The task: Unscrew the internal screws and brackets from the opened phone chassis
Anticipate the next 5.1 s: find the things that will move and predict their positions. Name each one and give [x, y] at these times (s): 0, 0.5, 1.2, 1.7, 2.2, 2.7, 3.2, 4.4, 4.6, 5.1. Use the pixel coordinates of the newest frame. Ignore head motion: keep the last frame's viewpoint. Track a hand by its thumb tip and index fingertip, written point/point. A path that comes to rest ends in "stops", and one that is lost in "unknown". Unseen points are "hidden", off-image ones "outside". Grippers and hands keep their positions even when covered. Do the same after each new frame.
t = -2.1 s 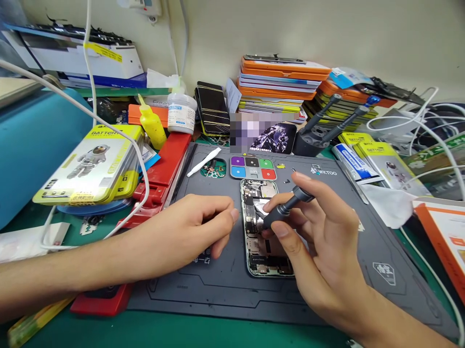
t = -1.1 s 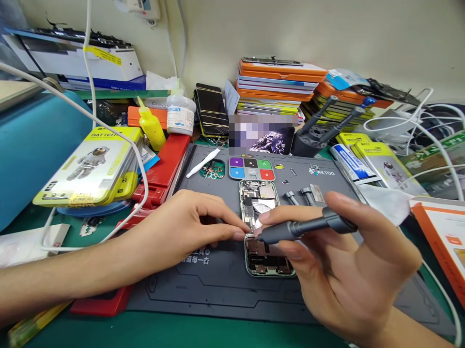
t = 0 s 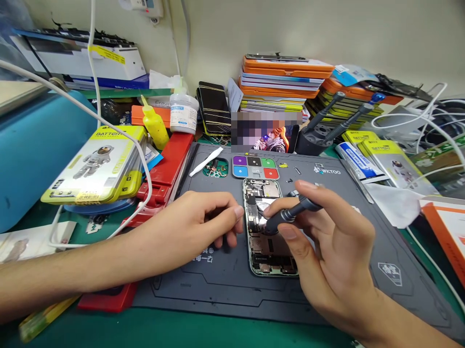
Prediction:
slim dark gray precision screwdriver: [289, 214] [287, 213] [287, 209] [309, 233] [333, 216] [320, 207] [312, 211] [308, 215] [308, 216] [304, 220]
left hand: [244, 208]/[237, 234] [246, 210]/[236, 234] [249, 221]/[250, 230] [246, 233]/[253, 243] [242, 224]/[244, 232] [217, 191]/[216, 190] [205, 190]/[218, 191] [208, 191]/[215, 195] [209, 191]/[207, 198] [214, 193]/[210, 198]
right hand: [283, 230]/[301, 183] [279, 232]/[300, 183] [276, 227]/[303, 176] [284, 240]/[337, 194] [303, 225]/[370, 173] [301, 225]/[374, 171] [293, 229]/[339, 174] [290, 236]/[346, 184] [290, 237]/[347, 187] [286, 237]/[334, 189]

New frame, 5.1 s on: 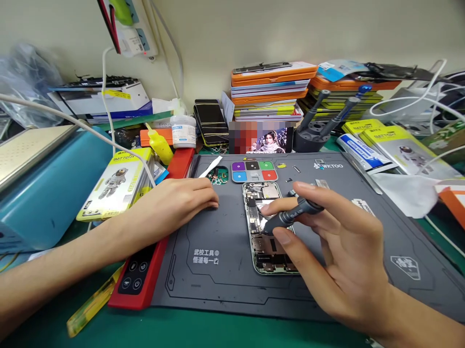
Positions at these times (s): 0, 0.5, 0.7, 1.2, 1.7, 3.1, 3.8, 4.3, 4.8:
slim dark gray precision screwdriver: [289, 217] [290, 215] [298, 195] [300, 188] [298, 188] [286, 221] [287, 212] [277, 230] [275, 229]
left hand: [214, 200]/[213, 205] [217, 197]/[217, 202] [228, 215]/[228, 215] [233, 232]/[263, 234] [244, 235]/[253, 236] [221, 194]/[222, 198] [218, 185]/[219, 187] [247, 225]/[244, 238] [243, 237]/[241, 246]
right hand: [281, 235]/[301, 187] [283, 235]/[307, 186] [294, 210]/[315, 160] [297, 192]/[316, 150] [295, 196]/[312, 153] [282, 240]/[294, 188] [282, 230]/[295, 176] [275, 252]/[284, 204] [274, 252]/[278, 204]

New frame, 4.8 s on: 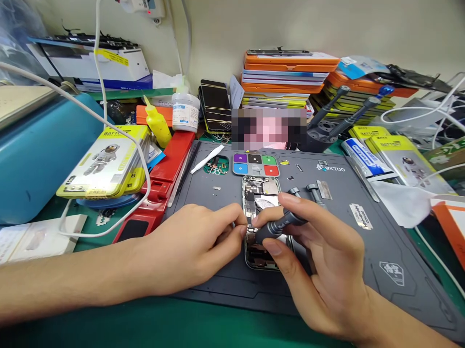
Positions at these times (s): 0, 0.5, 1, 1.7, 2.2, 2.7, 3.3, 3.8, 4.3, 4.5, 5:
slim dark gray precision screwdriver: [278, 226] [275, 231] [272, 235] [272, 235] [300, 219] [283, 224] [269, 241] [290, 233] [297, 215] [287, 219] [284, 221]
left hand: [241, 230]/[237, 239] [242, 232]/[237, 246] [242, 232]/[238, 246] [244, 239]/[248, 240] [247, 241]/[247, 246] [242, 242]/[248, 248] [242, 242]/[246, 248] [245, 243]/[245, 251] [240, 244]/[248, 248] [244, 246]/[251, 252] [246, 246]/[253, 251]
right hand: [270, 249]/[288, 201] [274, 251]/[286, 204] [265, 254]/[271, 213] [267, 253]/[278, 211] [281, 234]/[314, 180] [274, 244]/[291, 194] [279, 260]/[264, 218] [272, 248]/[301, 205] [281, 232]/[310, 180] [274, 234]/[290, 184] [275, 235]/[290, 187]

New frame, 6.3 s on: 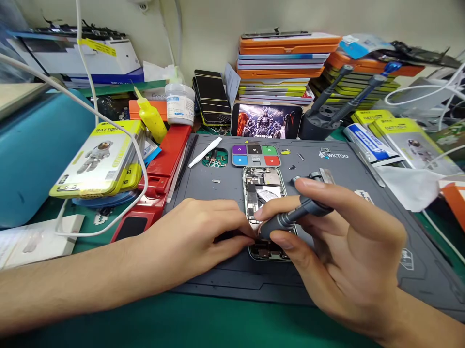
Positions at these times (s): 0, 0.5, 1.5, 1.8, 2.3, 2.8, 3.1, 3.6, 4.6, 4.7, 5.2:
slim dark gray precision screwdriver: [291, 217] [321, 207] [322, 225] [310, 228] [306, 229] [301, 229] [301, 227] [300, 225] [286, 200] [282, 201] [281, 201]
left hand: [248, 234]/[252, 244] [251, 235]/[259, 238] [204, 171]/[200, 174] [200, 171]/[201, 174] [201, 178]/[199, 181] [198, 178]/[202, 181] [198, 175]/[202, 181] [197, 169]/[201, 179] [237, 217]/[242, 222] [237, 218]/[240, 224] [238, 221]/[240, 227]
right hand: [276, 230]/[290, 179] [291, 221]/[339, 164] [295, 234]/[334, 181] [294, 237]/[331, 192] [291, 241]/[322, 203] [287, 240]/[312, 199] [285, 238]/[305, 198] [288, 236]/[309, 194] [280, 217]/[300, 161] [277, 218]/[293, 164] [275, 216]/[286, 166]

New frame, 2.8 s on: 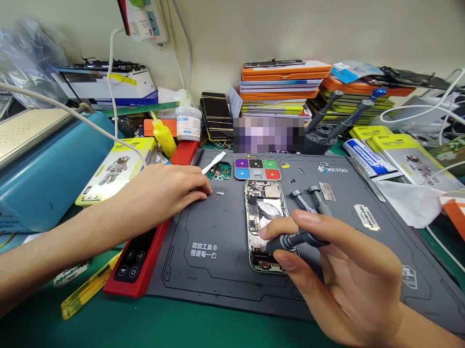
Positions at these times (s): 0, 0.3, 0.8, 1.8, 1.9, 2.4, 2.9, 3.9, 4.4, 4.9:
slim dark gray precision screwdriver: [292, 241] [291, 239] [290, 238] [281, 214] [277, 215] [275, 215] [275, 215] [272, 213] [260, 228] [261, 221]
left hand: [203, 191]/[206, 194] [203, 188]/[206, 193] [202, 183]/[205, 191] [238, 228]/[242, 233] [238, 229]/[241, 236] [239, 232]/[241, 239] [239, 234]/[239, 240] [237, 236]/[235, 248] [237, 239]/[237, 248] [236, 239]/[232, 250]
right hand: [283, 252]/[296, 215] [282, 249]/[290, 214] [284, 248]/[294, 211] [277, 229]/[289, 181] [275, 230]/[283, 183] [273, 229]/[277, 185] [273, 231]/[278, 187] [270, 228]/[276, 184] [270, 239]/[254, 206] [277, 236]/[264, 193]

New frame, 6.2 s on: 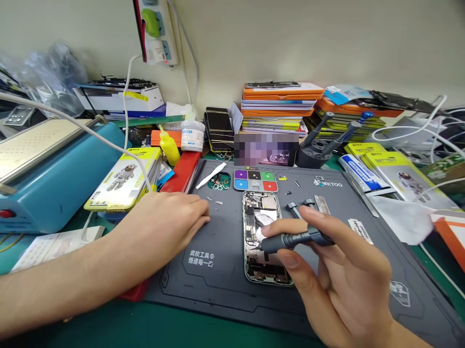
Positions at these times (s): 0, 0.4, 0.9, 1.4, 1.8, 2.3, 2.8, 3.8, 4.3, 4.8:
slim dark gray precision screwdriver: [292, 240] [293, 219] [319, 207] [328, 195] [338, 244] stops
gray precision screwdriver with thick grip: [310, 204] [310, 204] [310, 204] [310, 204] [310, 204] [317, 228] [290, 211] [255, 234] [313, 197] [311, 201]
right hand: [284, 251]/[299, 209] [290, 233]/[306, 184] [316, 211]/[346, 155] [322, 196]/[310, 178] [326, 208]/[322, 203] [305, 214]/[320, 220] [320, 204]/[315, 186] [290, 245]/[281, 213] [326, 176]/[312, 160] [326, 178]/[307, 163]

